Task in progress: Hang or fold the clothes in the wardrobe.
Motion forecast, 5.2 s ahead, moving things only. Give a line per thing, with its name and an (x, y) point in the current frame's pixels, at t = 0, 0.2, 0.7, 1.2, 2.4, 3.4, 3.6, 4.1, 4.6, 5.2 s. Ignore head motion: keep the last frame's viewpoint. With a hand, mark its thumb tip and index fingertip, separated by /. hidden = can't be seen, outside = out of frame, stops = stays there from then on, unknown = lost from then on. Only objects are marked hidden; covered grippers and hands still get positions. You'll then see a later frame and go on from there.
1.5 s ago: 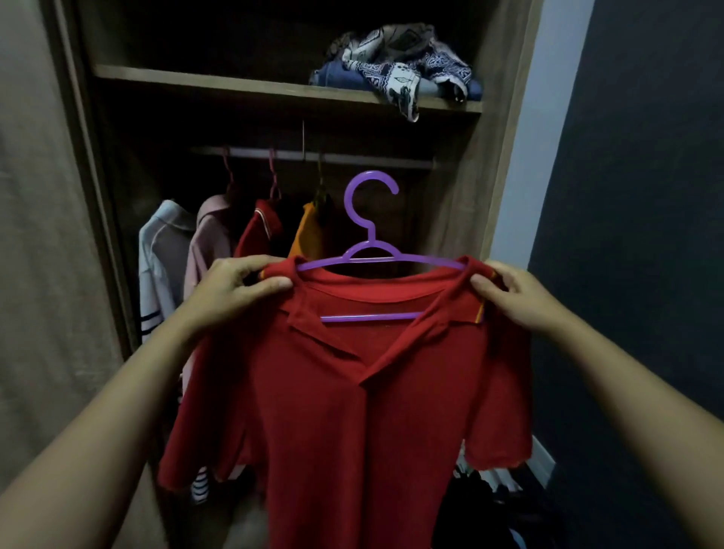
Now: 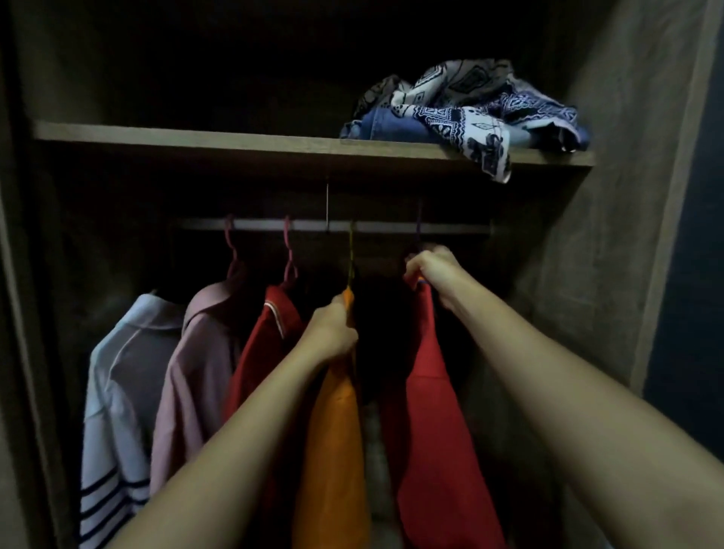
red collared shirt on purple hanger: (436, 441) (420, 425) (411, 429) (402, 419) stops
black and white patterned shorts: (469, 108) (469, 108) (469, 108) (448, 109) outside (573, 503) outside outside outside outside
left hand: (347, 332)/(348, 299) (344, 334)/(347, 294) (354, 305)/(341, 282) (401, 124)/(376, 69) outside (555, 165)/(543, 159) (505, 210)/(505, 208) (571, 298)/(589, 245) (409, 361)/(397, 353) outside/(528, 548)
right hand: (406, 279)/(406, 258) (400, 274)/(395, 263) (395, 270)/(395, 267) (431, 81)/(437, 41) outside (706, 311)/(675, 276) outside (660, 378)/(619, 356) outside (685, 495)/outside

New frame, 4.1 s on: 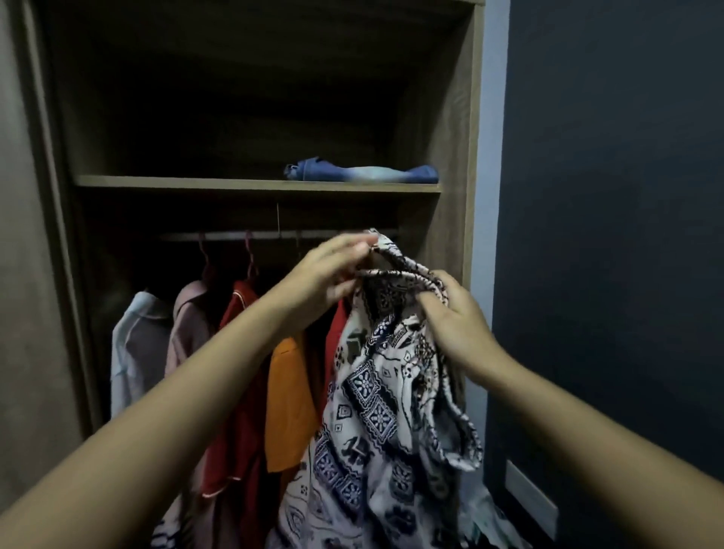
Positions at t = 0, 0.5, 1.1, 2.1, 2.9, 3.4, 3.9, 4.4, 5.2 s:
black and white patterned shorts: (379, 408) (397, 431) (393, 450) (338, 482) (351, 481) (354, 469) (412, 410) (425, 392) (422, 453)
left hand: (369, 258)/(379, 239) (322, 300)/(316, 296) (351, 368)/(361, 353) (342, 367)/(342, 358) (344, 357)/(321, 335) (329, 393)/(323, 372) (377, 462)/(376, 431) (370, 508)/(360, 514) (294, 509)/(284, 518)
right hand: (416, 290)/(402, 283) (455, 396)/(438, 373) (430, 337)/(430, 354) (387, 427)/(399, 403) (374, 388)/(392, 354) (373, 354)/(352, 366) (435, 296)/(368, 310) (468, 267)/(401, 267) (504, 329)/(494, 314)

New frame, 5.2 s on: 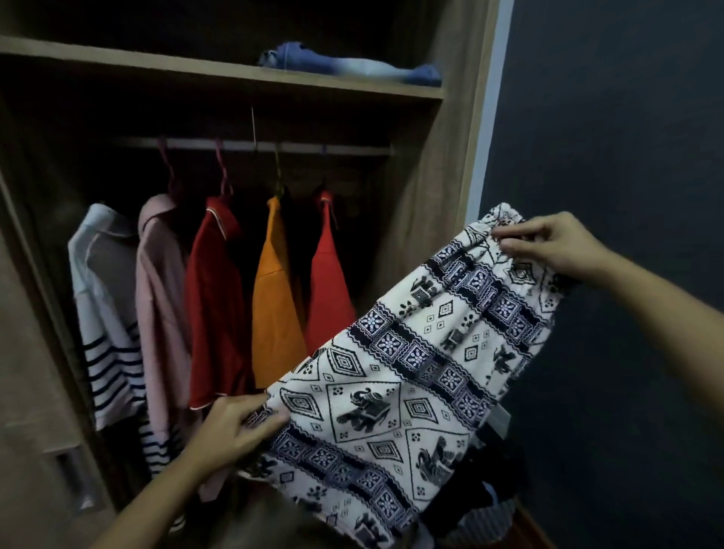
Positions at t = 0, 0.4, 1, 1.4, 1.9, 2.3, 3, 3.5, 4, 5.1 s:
black and white patterned shorts: (407, 368) (388, 346) (359, 350) (358, 361) (333, 336) (343, 371) (323, 398) (348, 347) (346, 291) (362, 255)
left hand: (285, 416)/(276, 424) (245, 369)/(248, 366) (211, 327)/(206, 316) (186, 338)/(200, 328) (167, 299)/(164, 294) (174, 316)/(183, 319) (338, 291)/(340, 310) (350, 277)/(354, 274) (284, 236)/(290, 203) (287, 252)/(297, 223)
right hand: (502, 249)/(492, 233) (501, 236)/(512, 208) (483, 234)/(482, 245) (497, 240)/(486, 267) (481, 252)/(467, 259) (473, 284)/(458, 306) (354, 292)/(362, 307) (402, 271)/(388, 288) (395, 283)/(400, 254) (424, 225)/(396, 226)

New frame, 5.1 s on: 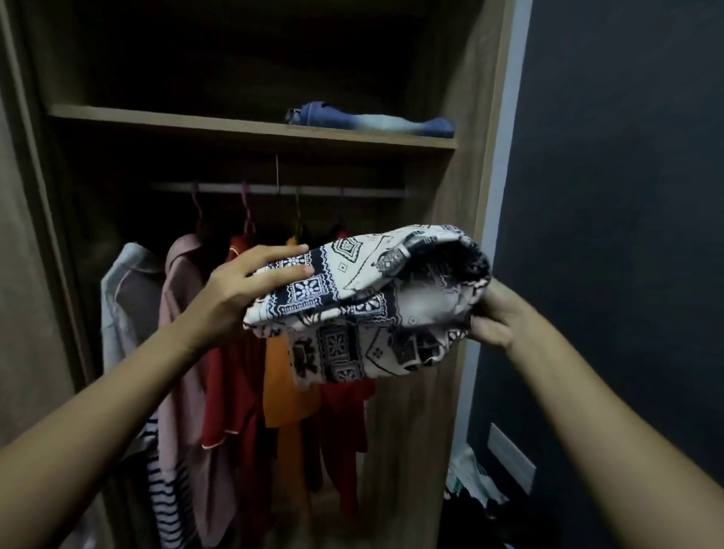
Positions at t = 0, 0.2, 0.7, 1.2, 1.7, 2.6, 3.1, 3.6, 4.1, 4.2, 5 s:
black and white patterned shorts: (373, 300) (369, 315) (369, 324) (369, 303) (369, 317) (397, 274) (376, 88) (364, 79) (363, 92) (364, 92) (369, 96)
left hand: (301, 297)/(312, 269) (303, 314)/(313, 281) (307, 332)/(332, 328) (334, 366)/(337, 317) (339, 354)/(374, 353) (322, 239)/(316, 218) (347, 21)/(345, 61) (345, 69)/(329, 48) (311, 101)/(355, 67) (312, 101)/(351, 67) (324, 105)/(350, 64)
right hand: (435, 271)/(408, 272) (428, 293)/(401, 300) (442, 262)/(401, 288) (402, 247)/(403, 230) (387, 260)/(391, 247) (457, 247)/(453, 240) (430, 76)/(442, 55) (413, 69)/(412, 60) (414, 118)/(392, 82) (414, 127)/(392, 86) (433, 121)/(417, 75)

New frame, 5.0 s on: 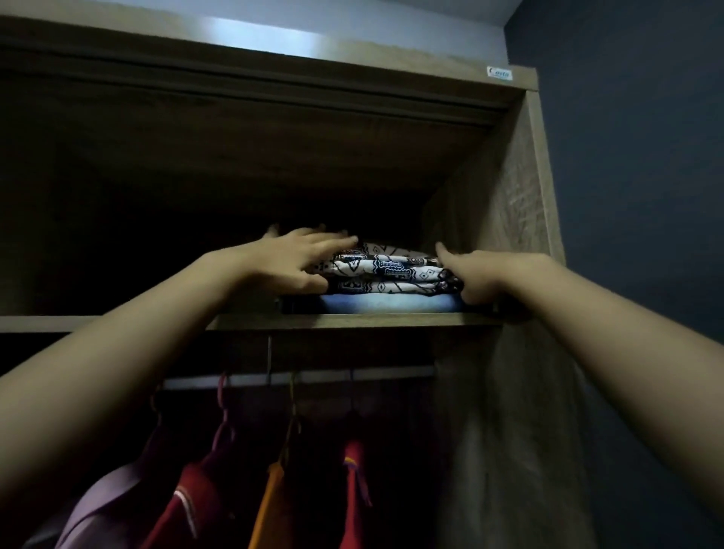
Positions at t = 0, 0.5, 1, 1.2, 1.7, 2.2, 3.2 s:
black and white patterned shorts: (379, 269) (394, 262) hidden hidden hidden hidden hidden
left hand: (320, 285)/(353, 237) (290, 330)/(293, 240) outside outside outside outside outside
right hand: (465, 291)/(435, 241) (417, 380)/(424, 300) unknown

